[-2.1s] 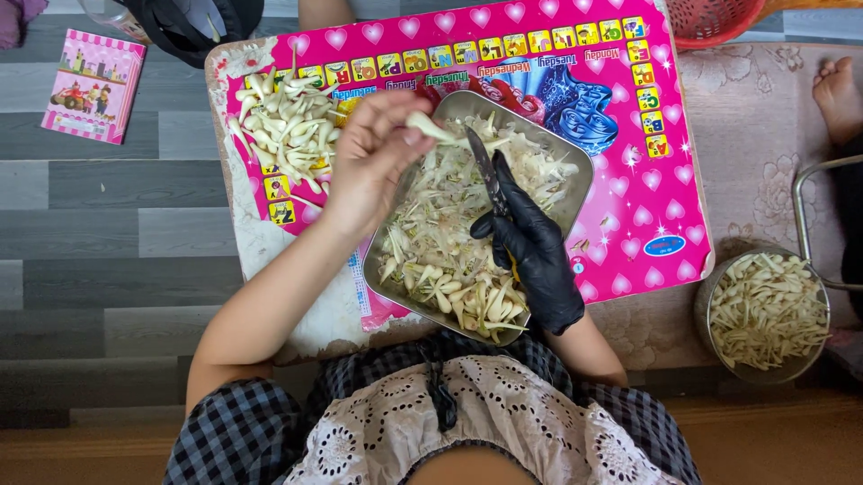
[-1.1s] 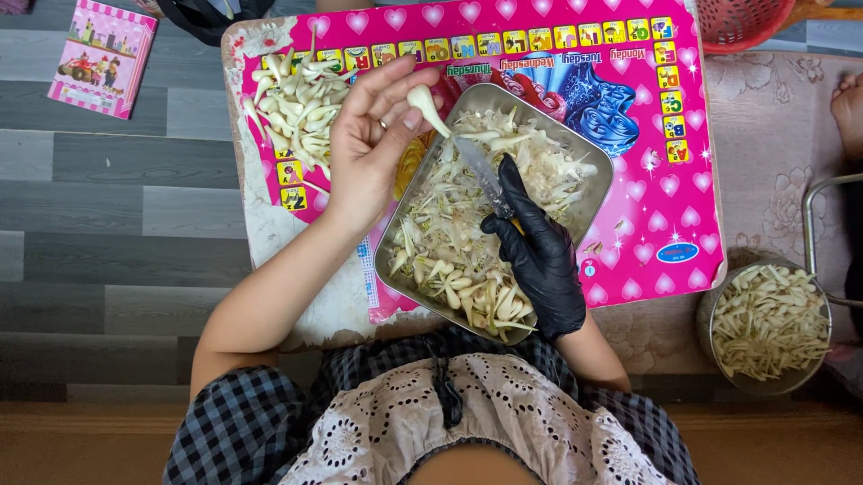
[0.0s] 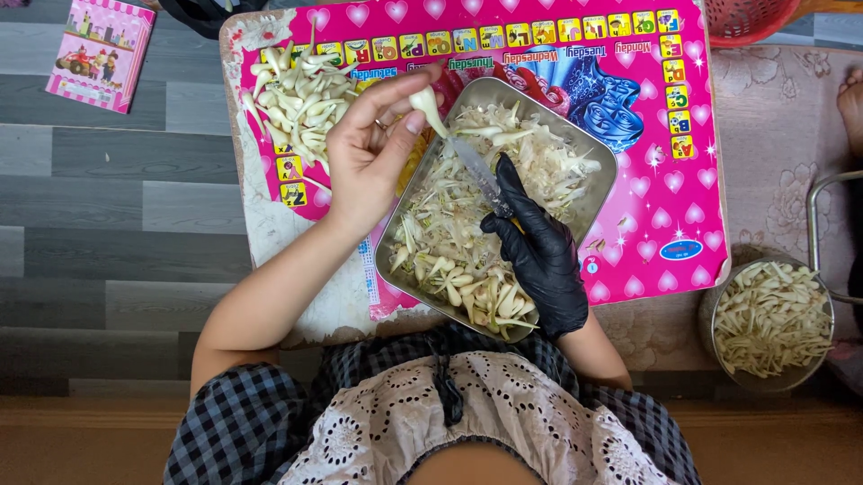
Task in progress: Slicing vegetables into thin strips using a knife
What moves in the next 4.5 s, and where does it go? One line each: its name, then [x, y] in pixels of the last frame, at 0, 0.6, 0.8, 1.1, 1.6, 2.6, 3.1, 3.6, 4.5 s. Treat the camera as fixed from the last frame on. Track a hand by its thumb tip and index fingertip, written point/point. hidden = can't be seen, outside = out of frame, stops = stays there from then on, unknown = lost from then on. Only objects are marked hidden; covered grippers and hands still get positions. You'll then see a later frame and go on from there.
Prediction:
white scallion bulb with long stem: [427, 106] [434, 112] [436, 113] [441, 115] [451, 125] [461, 134] [455, 131] [457, 132] [464, 143]
left hand: [422, 116]/[424, 81] [429, 121]/[433, 89] [430, 122]/[434, 90] [436, 127]/[441, 92] [447, 136]/[452, 107] [459, 144]/[464, 112] [460, 147]/[467, 105] [461, 148]/[469, 103] [473, 162]/[482, 135]

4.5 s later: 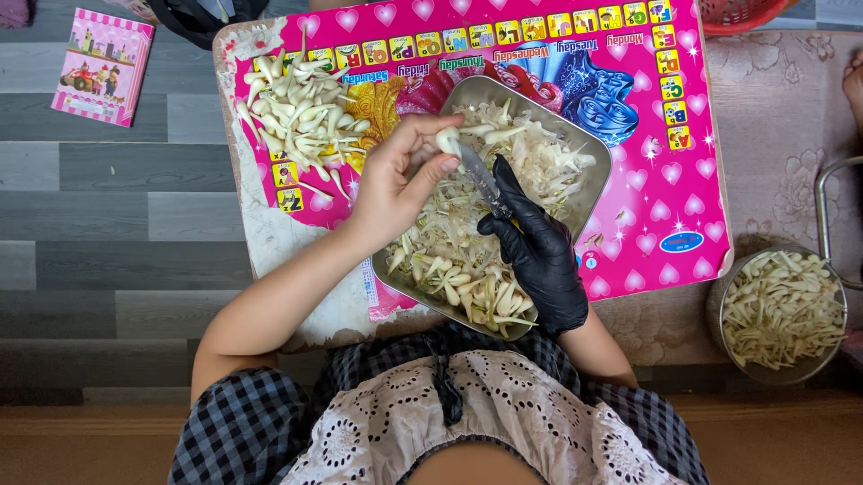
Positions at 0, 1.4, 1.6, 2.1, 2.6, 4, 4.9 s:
small knife with yellow handle: [499, 207] [491, 220] [489, 221] [488, 216] [497, 214] [506, 209] [517, 216]
white scallion bulb with long stem: [449, 141] [482, 167] [485, 169] [479, 169] hidden [475, 165] [480, 187]
left hand: [459, 160]/[466, 133] [467, 175]/[476, 153] [480, 181]/[481, 151] [481, 186]/[481, 140] [481, 203]/[492, 173] [479, 186]/[483, 162] [483, 202]/[486, 180]
right hand: [487, 222]/[499, 177] [484, 237]/[493, 175] [483, 239]/[495, 180] [473, 233]/[487, 171] [491, 227]/[496, 172] [503, 225]/[510, 156] [516, 224]/[509, 168]

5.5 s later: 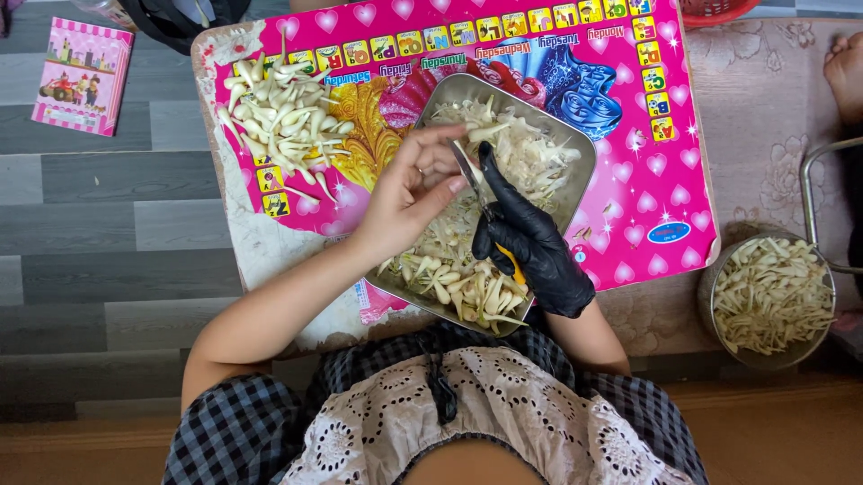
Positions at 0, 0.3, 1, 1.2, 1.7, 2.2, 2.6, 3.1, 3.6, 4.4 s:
small knife with yellow handle: [487, 210] [486, 209] [496, 206] [499, 202] [476, 214] [495, 206] [489, 213] [505, 201] [523, 190] [526, 181]
white scallion bulb with long stem: hidden hidden [465, 173] [464, 170] [467, 174] [465, 181] [448, 183] [480, 192] [468, 181] [502, 187]
left hand: [458, 180]/[456, 129] [455, 180]/[464, 150] [465, 187]/[473, 164] [459, 181]/[475, 158] [462, 191]/[469, 162] [463, 188]/[470, 172] [469, 191]/[469, 177] [473, 195]/[486, 177] [466, 176]/[476, 158] [493, 196]/[500, 168]
right hand: [491, 226]/[485, 169] [489, 226]/[480, 176] [497, 221]/[485, 172] [499, 215]/[486, 168] [481, 234]/[481, 167] [495, 218]/[484, 173] [490, 226]/[478, 179] [507, 209]/[494, 165] [521, 197]/[524, 138] [494, 208]/[539, 125]

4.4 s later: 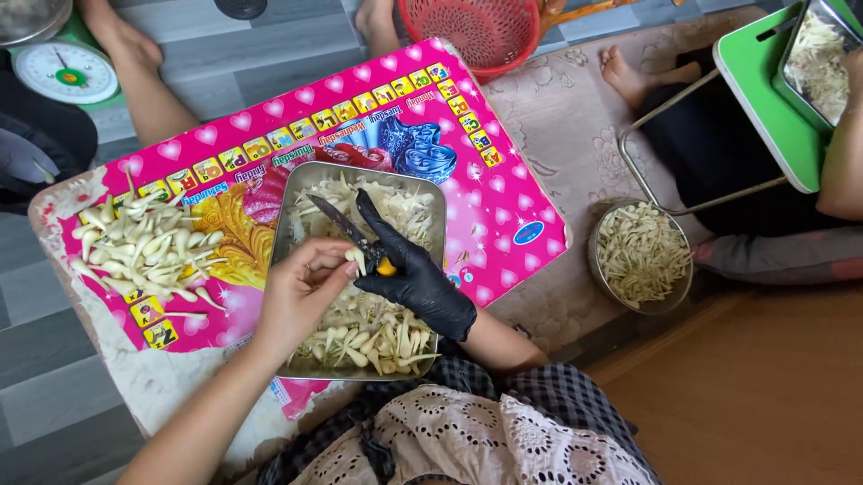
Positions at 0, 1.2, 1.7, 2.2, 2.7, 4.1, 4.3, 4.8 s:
small knife with yellow handle: [368, 248] [351, 265] [352, 266] [415, 274] [382, 286] [354, 272] [359, 268] [340, 301]
white scallion bulb with long stem: [356, 259] hidden hidden [333, 219] [222, 225] hidden hidden hidden
small white scallion bulb: hidden hidden hidden hidden hidden hidden [332, 301] [323, 284]
left hand: [351, 268]/[348, 244] [341, 278]/[341, 263] [337, 276]/[344, 269] [341, 234]/[336, 209] [226, 225]/[225, 215] [324, 345]/[336, 329] [326, 309]/[332, 291] [315, 291]/[313, 278]
right hand: [351, 280]/[361, 202] [350, 296]/[340, 236] [350, 293]/[338, 241] [408, 303]/[411, 264] [375, 310]/[373, 269] [344, 293]/[338, 257] [360, 286]/[348, 255] [348, 320]/[328, 278]

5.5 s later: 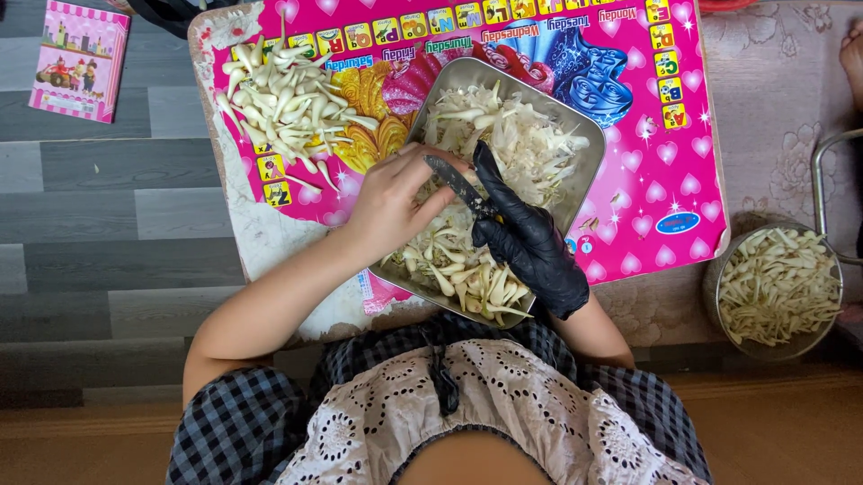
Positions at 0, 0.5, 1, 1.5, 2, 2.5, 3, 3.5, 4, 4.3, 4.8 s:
small white scallion bulb: [471, 179] [467, 183] [467, 186] [475, 194] [480, 195] [475, 193] [477, 197] [478, 201] [476, 192] stops
left hand: [456, 186]/[463, 169] [459, 187]/[463, 176] [461, 186]/[464, 180] [463, 198]/[461, 203] [478, 202]/[469, 205] [472, 193]/[460, 206] [467, 208]/[455, 217] [476, 200]/[468, 208] [471, 192]/[455, 206] [468, 200]/[454, 215] [473, 202]/[470, 206]
right hand: [478, 223]/[472, 176] [483, 232]/[476, 187] [479, 232]/[476, 182] [477, 235]/[478, 183] [484, 233]/[481, 181] [481, 238]/[477, 183] [483, 227]/[478, 176] [493, 231]/[487, 184] [480, 234]/[480, 176] [482, 229]/[483, 176] [485, 227]/[484, 186]

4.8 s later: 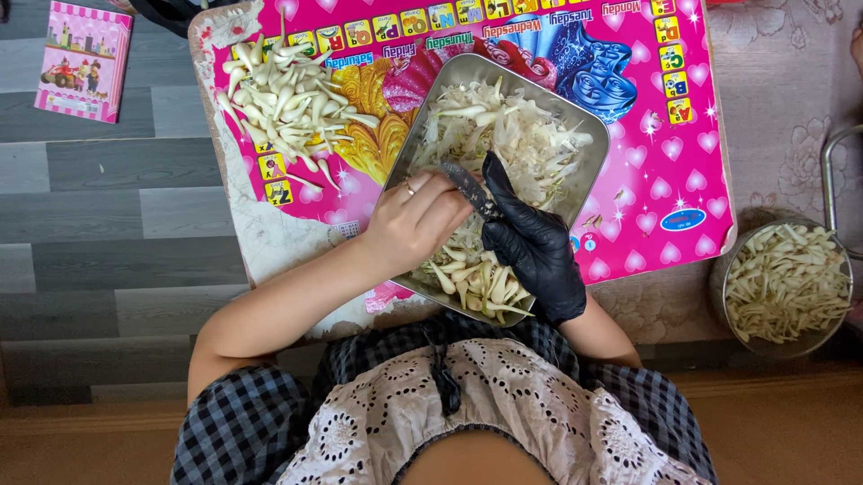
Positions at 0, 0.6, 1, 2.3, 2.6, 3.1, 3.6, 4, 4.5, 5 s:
small knife with yellow handle: [488, 210] [485, 215] [488, 212] [489, 213] [492, 210] [513, 199] [493, 209] [492, 215] [489, 216] [483, 215]
small white scallion bulb: [479, 191] [480, 191] hidden hidden hidden [469, 179] [461, 176] [457, 191] hidden hidden
left hand: [474, 200]/[472, 204] [475, 197]/[462, 203] [472, 198]/[466, 211] [473, 200]/[462, 213] [479, 205]/[471, 211] [470, 189]/[473, 162] [464, 189]/[466, 169] [474, 201]/[477, 209] [461, 191]/[476, 212] [457, 187]/[468, 211]
right hand: [486, 225]/[485, 184] [483, 233]/[481, 181] [487, 226]/[486, 174] [487, 228]/[487, 183] [491, 229]/[495, 191] [514, 211]/[519, 143] [495, 232]/[490, 167] [492, 238]/[486, 181] stops

